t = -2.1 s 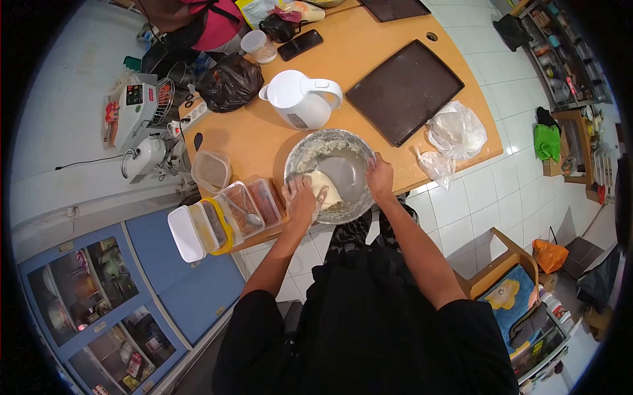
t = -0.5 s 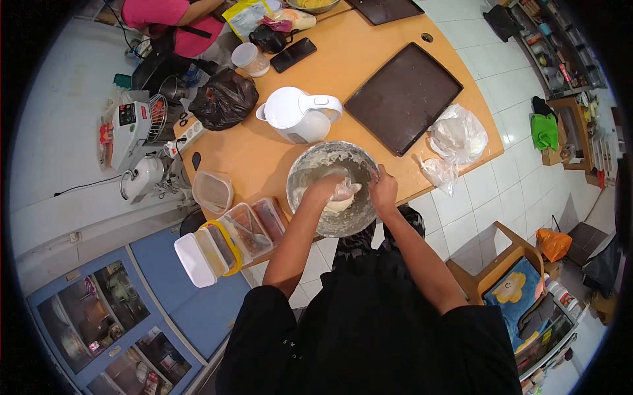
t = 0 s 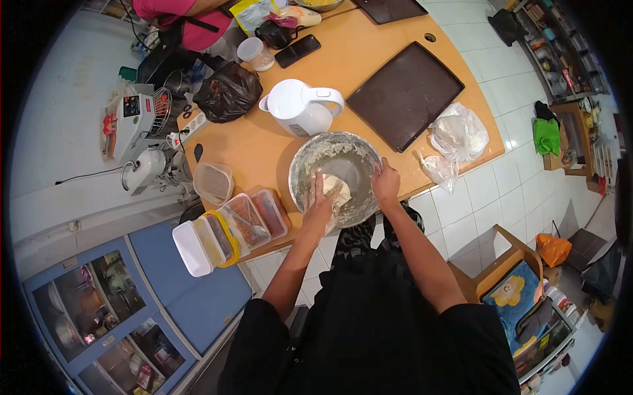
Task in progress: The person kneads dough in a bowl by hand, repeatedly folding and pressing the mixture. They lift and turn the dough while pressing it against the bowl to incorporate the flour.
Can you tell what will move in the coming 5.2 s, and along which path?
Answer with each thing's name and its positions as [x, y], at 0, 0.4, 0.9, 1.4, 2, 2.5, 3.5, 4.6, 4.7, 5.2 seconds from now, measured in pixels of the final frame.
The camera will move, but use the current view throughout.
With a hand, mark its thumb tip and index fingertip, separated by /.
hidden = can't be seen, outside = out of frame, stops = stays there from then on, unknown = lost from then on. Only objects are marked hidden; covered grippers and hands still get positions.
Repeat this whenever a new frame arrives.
metal mixing bowl: [335, 179] [336, 181] [335, 182] [334, 194] [332, 192] [332, 190] [334, 190] [330, 189] stops
lump of pale dough: [332, 192] [326, 193] [327, 197] [335, 210] [339, 193] [336, 201] [337, 208] [335, 186] [335, 189] [331, 194]
left hand: [334, 207]/[340, 186] [327, 195]/[316, 182] [325, 201]/[325, 179] [349, 206]/[349, 199] [346, 161]/[345, 166] [344, 188]/[342, 184] [352, 197]/[346, 186] [343, 163]/[341, 165] [350, 173]/[347, 171] [341, 179]/[338, 178]
right hand: [377, 165]/[380, 165] [376, 166]/[380, 164] [375, 167]/[379, 165] [368, 170]/[371, 168] [371, 170]/[374, 171] [369, 170]/[372, 169] [370, 169]/[373, 166] [367, 169]/[370, 165] stops

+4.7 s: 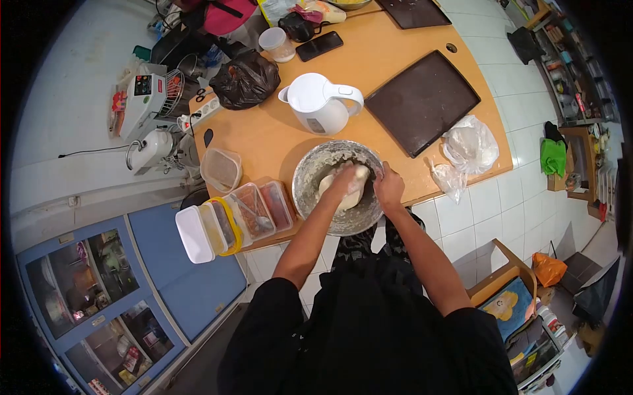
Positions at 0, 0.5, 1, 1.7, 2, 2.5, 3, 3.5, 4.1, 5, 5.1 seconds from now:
lump of pale dough: [344, 188] [342, 192] [342, 191] [342, 195] [338, 201] [339, 198] [343, 183] [343, 183] [337, 201] stops
left hand: [361, 173]/[358, 170] [353, 178]/[350, 177] [343, 184]/[347, 178] [345, 177]/[343, 164] [345, 206]/[349, 188] [354, 199]/[351, 182] [348, 167]/[346, 167] [351, 163]/[346, 162] [335, 223]/[332, 200] [363, 199]/[363, 184] [363, 197]/[367, 185]

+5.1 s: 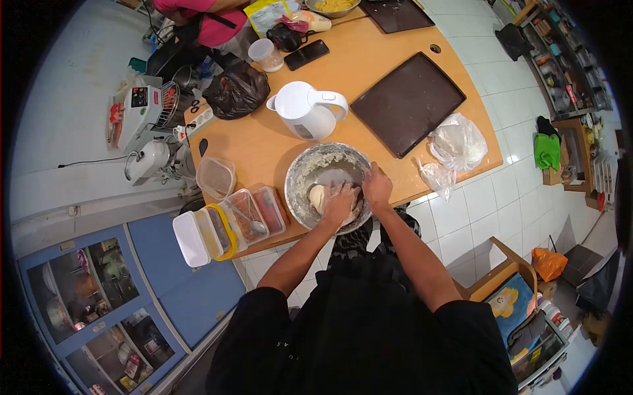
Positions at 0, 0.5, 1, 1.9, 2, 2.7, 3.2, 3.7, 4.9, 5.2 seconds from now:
lump of pale dough: [331, 201] [336, 182] [338, 193] [314, 186] [316, 184] [328, 176] [330, 183] [327, 195] [329, 204] [333, 199]
left hand: [352, 198]/[355, 187] [337, 154]/[337, 162] [349, 183]/[342, 182] [336, 189]/[322, 179] [342, 191]/[330, 179] [329, 158]/[325, 156] [308, 173]/[316, 164] [323, 195]/[315, 181] [342, 219]/[333, 190] [344, 207]/[343, 185]

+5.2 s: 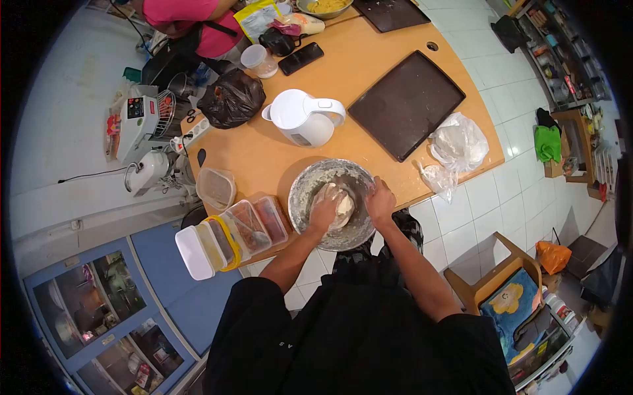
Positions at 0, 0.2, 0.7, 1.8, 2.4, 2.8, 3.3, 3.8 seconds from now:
lump of pale dough: [334, 206] [338, 198] [335, 204] [338, 207] [344, 194] [342, 203] [336, 206] [337, 209]
left hand: [346, 213]/[343, 191] [341, 193]/[340, 182] [358, 212]/[346, 186] [358, 223]/[354, 197] [347, 186]/[344, 176] [357, 214]/[351, 189] [334, 211]/[329, 188] [346, 221]/[339, 192]

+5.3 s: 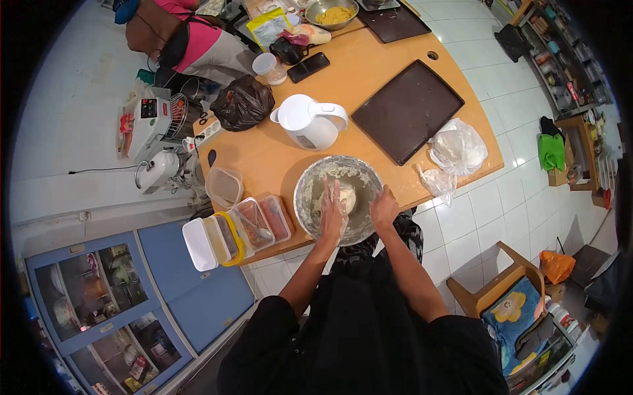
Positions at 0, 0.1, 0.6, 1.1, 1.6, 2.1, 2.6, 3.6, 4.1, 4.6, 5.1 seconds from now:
metal mixing bowl: [339, 200] [339, 201] [338, 205] [337, 205] [338, 205] [339, 205] [336, 211] stops
left hand: [346, 201]/[335, 180] [344, 201]/[334, 178] [336, 211]/[317, 186] [354, 220]/[351, 187] [340, 187]/[339, 182] [348, 202]/[346, 186] [333, 208]/[316, 186] [359, 213]/[359, 195] [349, 194]/[343, 184] [355, 239]/[356, 216] [353, 214]/[342, 194]

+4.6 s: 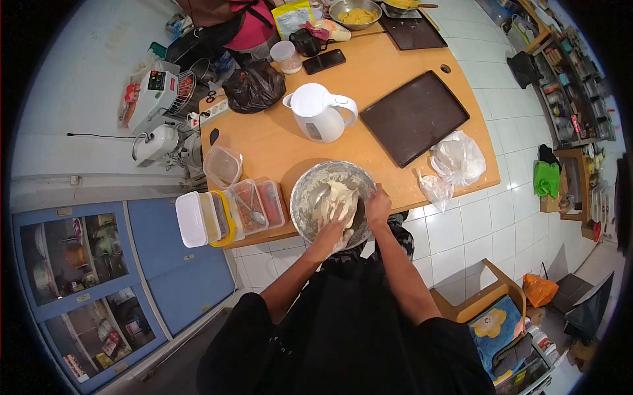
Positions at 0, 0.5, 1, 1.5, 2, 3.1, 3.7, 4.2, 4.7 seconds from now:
metal mixing bowl: [334, 206] [334, 203] [338, 197] [336, 196] [349, 192] stops
lump of pale dough: [337, 203] [337, 203] [342, 205] [344, 205] [360, 207] [360, 207] [358, 201] [352, 212] [357, 213]
left hand: [350, 233]/[353, 210] [351, 208]/[342, 186] [357, 211]/[360, 200] [348, 193]/[341, 180] [361, 207]/[365, 198] [365, 205]/[367, 196] [366, 186]/[364, 182] [349, 220]/[354, 211] [366, 201]/[364, 194]
right hand: [372, 192]/[375, 188] [372, 189]/[374, 188] [376, 185]/[379, 181] [371, 179]/[377, 173] [386, 181]/[387, 177] [386, 182]/[387, 179] [379, 194]/[385, 188] [380, 180]/[381, 173] [385, 191]/[389, 181]

